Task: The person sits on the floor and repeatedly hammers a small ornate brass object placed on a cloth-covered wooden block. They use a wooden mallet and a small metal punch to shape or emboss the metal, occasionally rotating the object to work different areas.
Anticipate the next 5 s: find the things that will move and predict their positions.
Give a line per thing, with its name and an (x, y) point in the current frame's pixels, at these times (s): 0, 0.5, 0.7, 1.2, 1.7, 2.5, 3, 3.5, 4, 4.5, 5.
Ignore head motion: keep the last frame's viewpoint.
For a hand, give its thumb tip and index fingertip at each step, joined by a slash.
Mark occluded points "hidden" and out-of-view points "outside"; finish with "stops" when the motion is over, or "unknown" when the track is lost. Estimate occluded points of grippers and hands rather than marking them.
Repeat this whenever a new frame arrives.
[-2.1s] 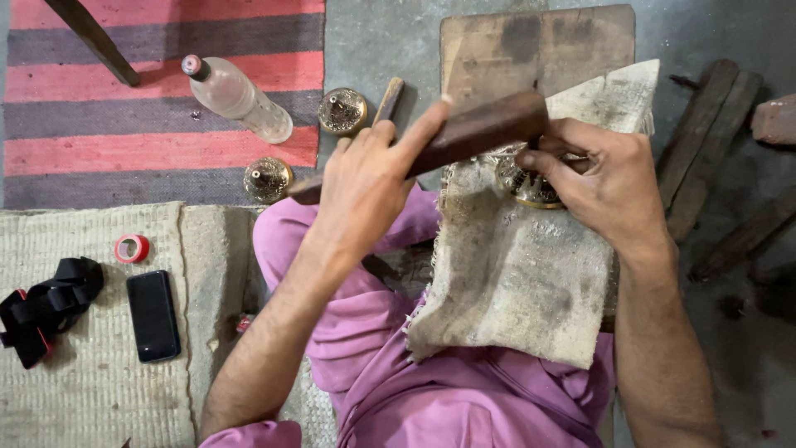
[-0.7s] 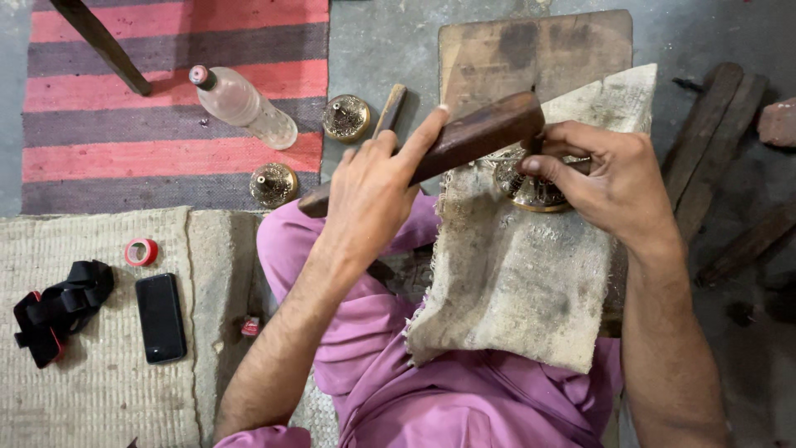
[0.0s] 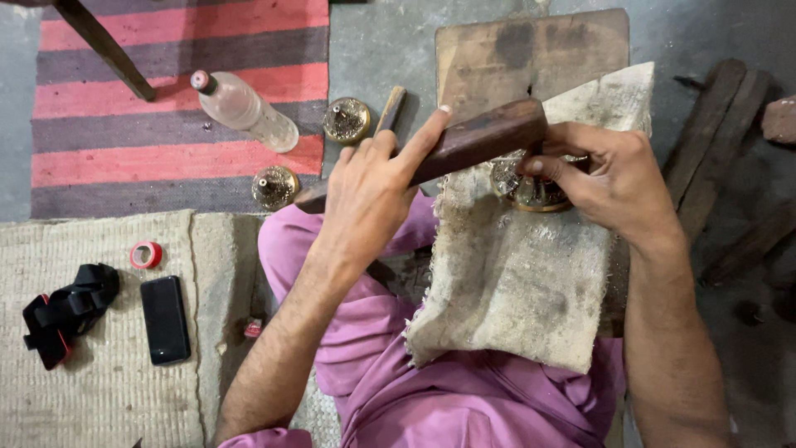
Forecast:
dark wooden mallet: (429, 157) (432, 148) (430, 146) (430, 142) (432, 137) (441, 131) (448, 123) (456, 114) (480, 92) (485, 89) (489, 96)
small metal punch: (536, 154) (534, 153) (535, 150) (536, 149) (537, 145) (538, 145) (543, 141) (548, 137) (556, 136) (562, 134) (568, 131)
left hand: (414, 179)/(438, 108) (415, 175)/(437, 107) (411, 172)/(436, 102) (412, 167)/(440, 100) (417, 168)/(435, 93) (418, 159)/(447, 87) (413, 159)/(452, 85) (419, 147)/(454, 78) (431, 144)/(472, 57) (431, 138)/(474, 61) (429, 133)/(484, 63)
right hand: (537, 162)/(527, 142) (539, 162)/(530, 144) (538, 164)/(532, 143) (539, 163)/(534, 143) (543, 161)/(534, 143) (545, 160)/(536, 135) (549, 155)/(540, 138) (555, 156)/(542, 142) (562, 156)/(547, 136) (571, 150)/(555, 134) (574, 151)/(556, 133)

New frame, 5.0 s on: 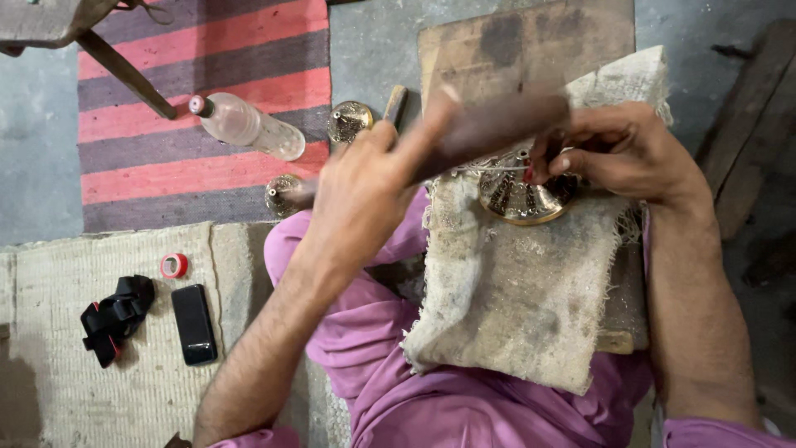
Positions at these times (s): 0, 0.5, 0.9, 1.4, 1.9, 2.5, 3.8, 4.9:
dark wooden mallet: (435, 147) (440, 138) (449, 120) (421, 145) (401, 264) (395, 276) (388, 271) (376, 162)
small metal punch: (553, 152) (556, 152) (561, 145) (575, 136) (668, 131) (680, 124) (529, 153) (527, 146)
ornate brass cone: (526, 190) (526, 190) (526, 190) (526, 190) (526, 190) (544, 180) (535, 180) (535, 180)
left hand: (405, 165)/(445, 100) (409, 147)/(457, 79) (413, 166)/(448, 79) (397, 173)/(419, 100) (419, 270)/(405, 201) (554, 238)/(582, 112) (408, 287)/(405, 250) (402, 166)/(414, 91)
right hand: (561, 173)/(541, 155) (562, 170)/(546, 155) (566, 163)/(547, 150) (578, 149)/(568, 136) (685, 123)/(678, 123) (693, 117)/(691, 111) (521, 157)/(524, 132) (527, 149)/(526, 120)

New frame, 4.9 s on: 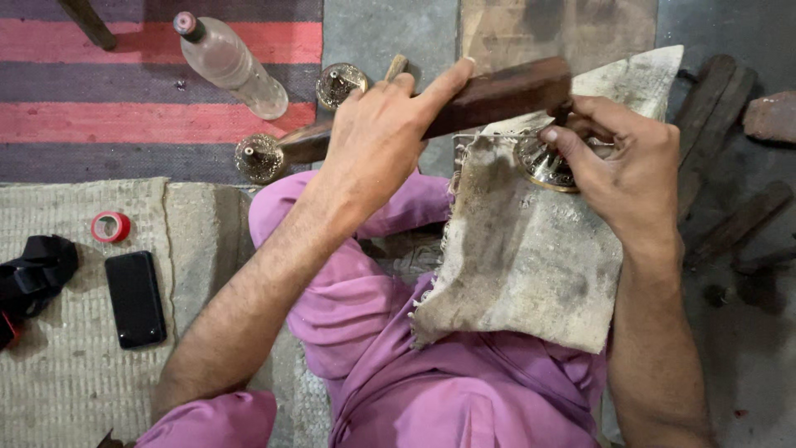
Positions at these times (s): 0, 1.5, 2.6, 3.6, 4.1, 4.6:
dark wooden mallet: (435, 116) (448, 108) (469, 97) (470, 109) (476, 108) (492, 96)
small metal punch: (556, 127) (556, 127) (562, 130) (565, 134) (568, 138) (571, 136)
left hand: (424, 134)/(465, 53) (425, 128)/(468, 60) (434, 129)/(472, 48) (430, 119)/(485, 59) (429, 123)/(491, 55) (441, 108)/(508, 41)
right hand: (555, 129)/(559, 101) (558, 128)/(557, 108) (563, 131)/(557, 112) (563, 140)/(565, 114) (566, 140)/(565, 119) (567, 147)/(567, 124)

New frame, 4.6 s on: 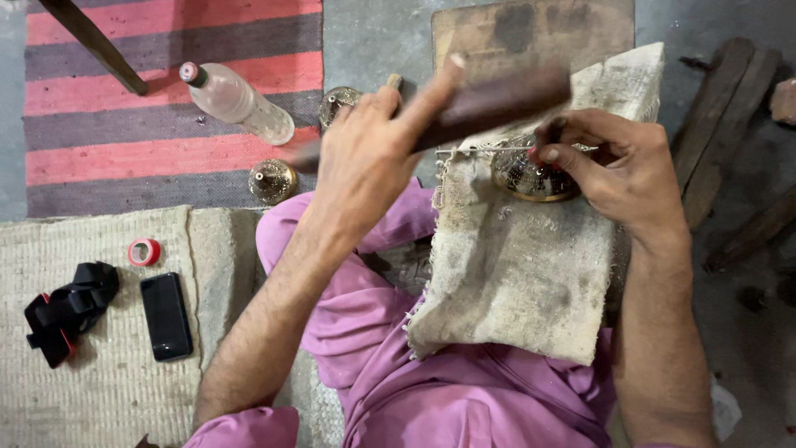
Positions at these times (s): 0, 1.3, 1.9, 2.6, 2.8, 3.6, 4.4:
dark wooden mallet: (438, 121) (365, 306) (387, 279) (390, 171) (395, 138) (410, 100) (417, 114)
small metal punch: (551, 144) (636, 162) (557, 124) (538, 116) stops
left hand: (413, 129)/(459, 64) (485, 191)/(495, 168) (403, 295)/(394, 251) (408, 200)/(396, 147) (417, 166)/(408, 98) (410, 131)/(424, 43) (408, 142)/(432, 58)
right hand: (548, 155)/(546, 133) (642, 164)/(626, 144) (553, 119)/(557, 101) (533, 113)/(537, 97) (539, 108)/(538, 88) (538, 110)/(538, 94) (544, 113)/(539, 91)

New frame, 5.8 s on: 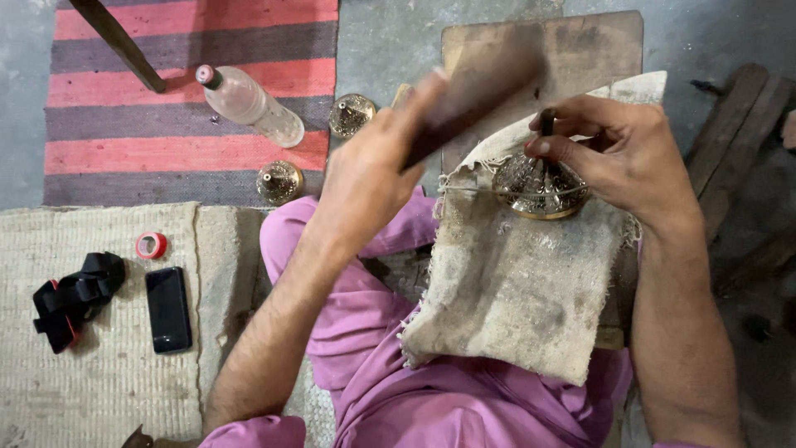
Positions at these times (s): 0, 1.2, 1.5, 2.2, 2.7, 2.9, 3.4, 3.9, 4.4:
dark wooden mallet: (435, 122) (454, 117) (441, 122) (447, 115) (440, 110) (414, 163) (391, 264) stops
small metal punch: (546, 139) (545, 141) (548, 137) (550, 138) (561, 131) (634, 83) (672, 127) (673, 126) (635, 131)
left hand: (414, 154)/(439, 84) (424, 156)/(457, 65) (411, 140)/(458, 65) (421, 138)/(471, 58) (402, 121)/(466, 57) (407, 197)/(426, 123) (503, 199)/(479, 130) (553, 221)/(557, 106) (550, 219)/(551, 119)
right hand: (545, 146)/(538, 127) (552, 152)/(538, 128) (556, 150)/(539, 130) (558, 147)/(541, 126) (563, 141)/(555, 134) (639, 73)/(629, 78) (676, 122)/(675, 123) (682, 110)/(685, 106) (627, 123)/(628, 115)

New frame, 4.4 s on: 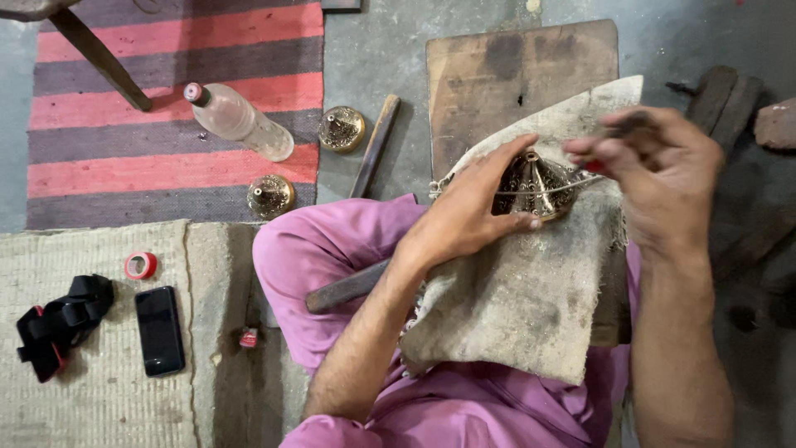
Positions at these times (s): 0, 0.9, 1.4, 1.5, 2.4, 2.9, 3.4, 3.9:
dark wooden mallet: (381, 276) (385, 215) (413, 148) (420, 138) (409, 136) (414, 152) (417, 146) (430, 135)
small metal punch: (612, 139) (525, 142) (523, 150) (523, 145) (525, 145) (525, 147) (530, 149) (533, 144)
left hand: (538, 226)/(533, 130) (404, 235)/(385, 200) (399, 168)/(416, 102) (403, 167)/(414, 86) (409, 169)/(408, 91) (402, 165)/(421, 103) (399, 161)/(426, 94) (409, 167)/(426, 87)
right hand: (604, 132)/(605, 125) (522, 139)/(521, 117) (521, 142)/(518, 118) (522, 142)/(522, 121) (527, 142)/(522, 123) (526, 150)/(520, 126) (532, 151)/(520, 129) (533, 150)/(521, 132)

